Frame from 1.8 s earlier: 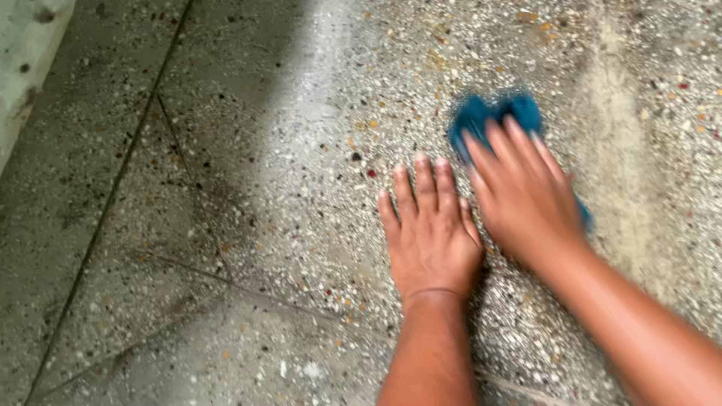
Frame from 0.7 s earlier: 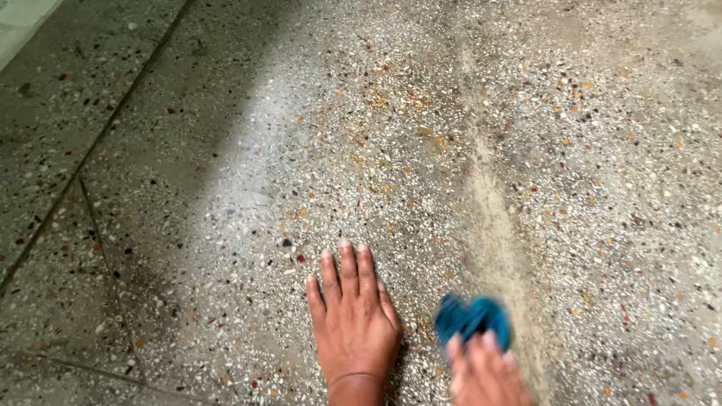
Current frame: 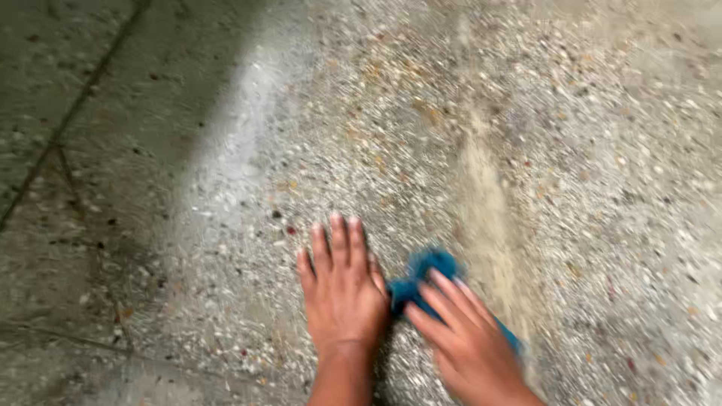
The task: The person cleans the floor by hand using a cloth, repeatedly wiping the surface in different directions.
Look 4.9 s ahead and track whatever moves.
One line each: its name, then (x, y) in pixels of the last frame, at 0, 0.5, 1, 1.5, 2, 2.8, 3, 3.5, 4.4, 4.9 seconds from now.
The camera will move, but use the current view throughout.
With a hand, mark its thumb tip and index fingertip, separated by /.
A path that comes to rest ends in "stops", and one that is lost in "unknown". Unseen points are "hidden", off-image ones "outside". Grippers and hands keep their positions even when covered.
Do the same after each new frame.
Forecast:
teal cloth: (440, 295) (449, 303) (522, 318) (528, 331) (335, 230) (298, 201) (467, 307) (311, 198) (291, 194) (518, 345)
left hand: (371, 256)/(352, 218) (364, 255)/(344, 218) (360, 258)/(344, 220) (290, 297)/(263, 257) (287, 287)/(261, 248) (287, 288)/(261, 249) (288, 292)/(263, 245) (283, 282)/(255, 243) (277, 285)/(250, 246) (275, 291)/(244, 250)
right hand: (439, 339)/(418, 314) (448, 348)/(426, 324) (523, 352)/(510, 331) (506, 355)/(502, 323) (323, 272)/(316, 233) (288, 246)/(284, 206) (460, 365)/(451, 314) (286, 236)/(289, 195) (258, 223)/(265, 186) (492, 384)/(496, 337)

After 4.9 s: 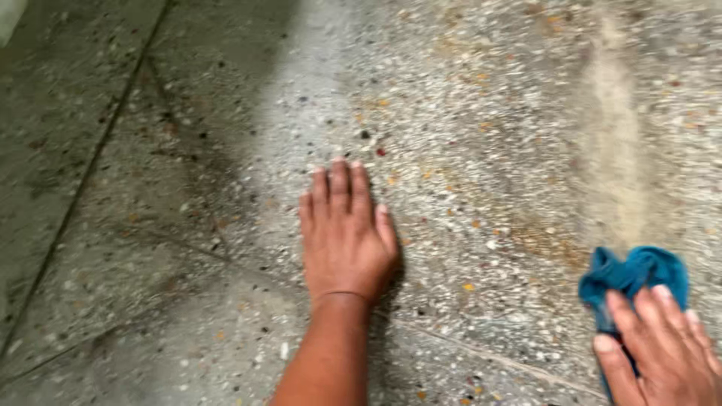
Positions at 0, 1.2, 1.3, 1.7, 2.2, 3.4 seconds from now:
teal cloth: (637, 299) (474, 145) (407, 116) outside (433, 167) outside
left hand: (380, 204)/(351, 159) (372, 199)/(347, 157) (377, 203)/(352, 160) (384, 196)/(357, 154) (397, 207)/(373, 164) (397, 201)/(372, 155)
right hand: (595, 333)/(609, 288) (429, 177)/(440, 142) (367, 151)/(378, 116) (710, 111)/(699, 95) (421, 207)/(429, 168) outside

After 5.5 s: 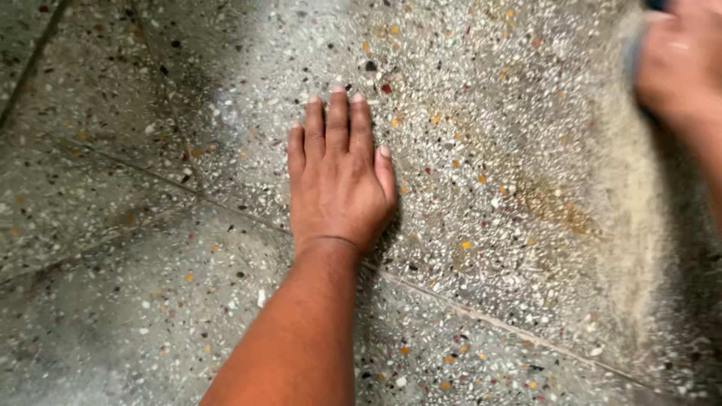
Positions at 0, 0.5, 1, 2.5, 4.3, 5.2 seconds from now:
teal cloth: (652, 17) (421, 58) (703, 29) (621, 197) (618, 115) (586, 61)
left hand: (379, 146)/(353, 92) (380, 145)/(353, 90) (381, 147)/(354, 92) (382, 139)/(357, 82) (368, 135)/(340, 79) (376, 135)/(348, 81)
right hand: (644, 40)/(640, 37) (444, 87)/(435, 54) (658, 66)/(686, 10) (586, 219)/(608, 175) (592, 156)/(598, 117) (595, 57)/(600, 46)

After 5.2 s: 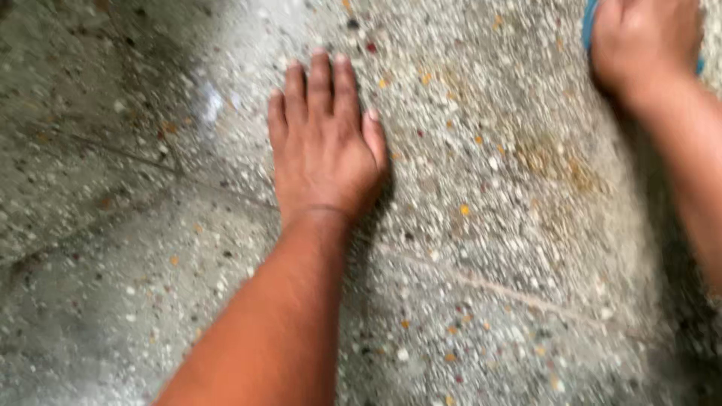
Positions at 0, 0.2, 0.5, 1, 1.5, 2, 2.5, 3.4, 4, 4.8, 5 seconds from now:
teal cloth: (598, 17) (610, 159) (616, 120) (589, 42) (617, 97) (614, 36) (675, 208) (698, 119) outside outside outside
left hand: (368, 109)/(334, 51) (357, 104)/(322, 42) (371, 101)/(339, 39) (377, 91)/(341, 33) (369, 94)/(334, 33) (373, 94)/(337, 36) (378, 97)/(344, 34) (377, 102)/(342, 36) (386, 105)/(353, 43) (391, 98)/(352, 32) (390, 98)/(350, 33)
right hand: (608, 11)/outside (579, 198)/(589, 147) (585, 165)/(594, 119) (596, 75)/(609, 30) (584, 141)/(595, 95) (625, 53)/(630, 40) (633, 232)/(647, 186) (635, 149)/(656, 99) (673, 53)/(701, 4) outside outside

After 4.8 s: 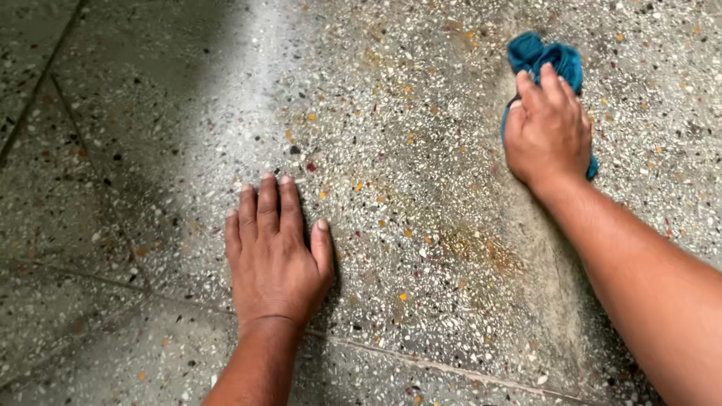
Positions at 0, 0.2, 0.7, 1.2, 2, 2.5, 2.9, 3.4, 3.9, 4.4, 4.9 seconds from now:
teal cloth: (547, 85) (542, 81) (567, 251) (546, 82) (615, 181) (602, 174) (611, 176) (599, 193) (497, 135) (400, 136) (488, 97)
left hand: (319, 223)/(281, 177) (318, 223)/(279, 178) (326, 227)/(282, 183) (322, 223)/(287, 179) (332, 223)/(300, 178) (345, 217)/(301, 174) (357, 211)/(303, 175) (345, 199)/(296, 171) (342, 204)/(302, 174) (335, 216)/(297, 189) (331, 204)/(297, 179)
right hand: (516, 111)/(523, 78) (509, 107)/(517, 74) (534, 286)/(538, 241) (521, 107)/(525, 78) (564, 193)/(585, 162) (559, 188)/(581, 158) (562, 193)/(595, 160) (555, 203)/(597, 174) (507, 167)/(502, 151) (423, 148)/(404, 132) (465, 129)/(476, 95)

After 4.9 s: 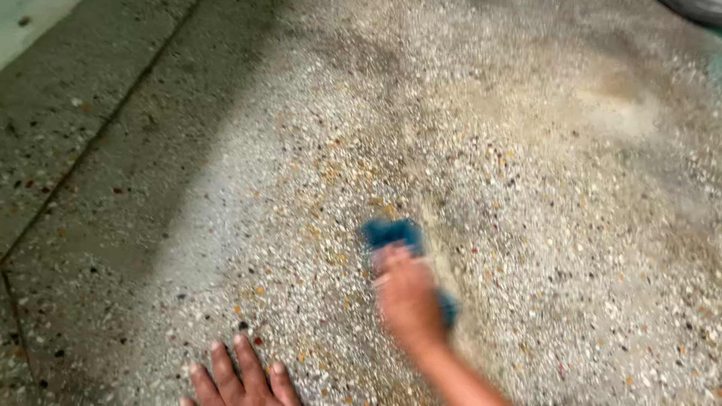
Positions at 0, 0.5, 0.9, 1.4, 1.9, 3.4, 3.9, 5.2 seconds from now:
teal cloth: (398, 250) (486, 260) outside (456, 397) outside (517, 293) (512, 291) (516, 305)
left hand: (273, 362)/(238, 341) (264, 367)/(230, 343) (264, 372)/(226, 345) (263, 372)/(224, 345) (263, 375)/(220, 347) (262, 370)/(221, 343) (265, 380)/(220, 354) (280, 389)/(244, 360)
right hand: (385, 278)/(389, 249) (472, 281)/(465, 266) outside/(386, 400) outside/(471, 396) outside (496, 315)/(510, 288) (492, 320)/(504, 291) (498, 327)/(509, 300)

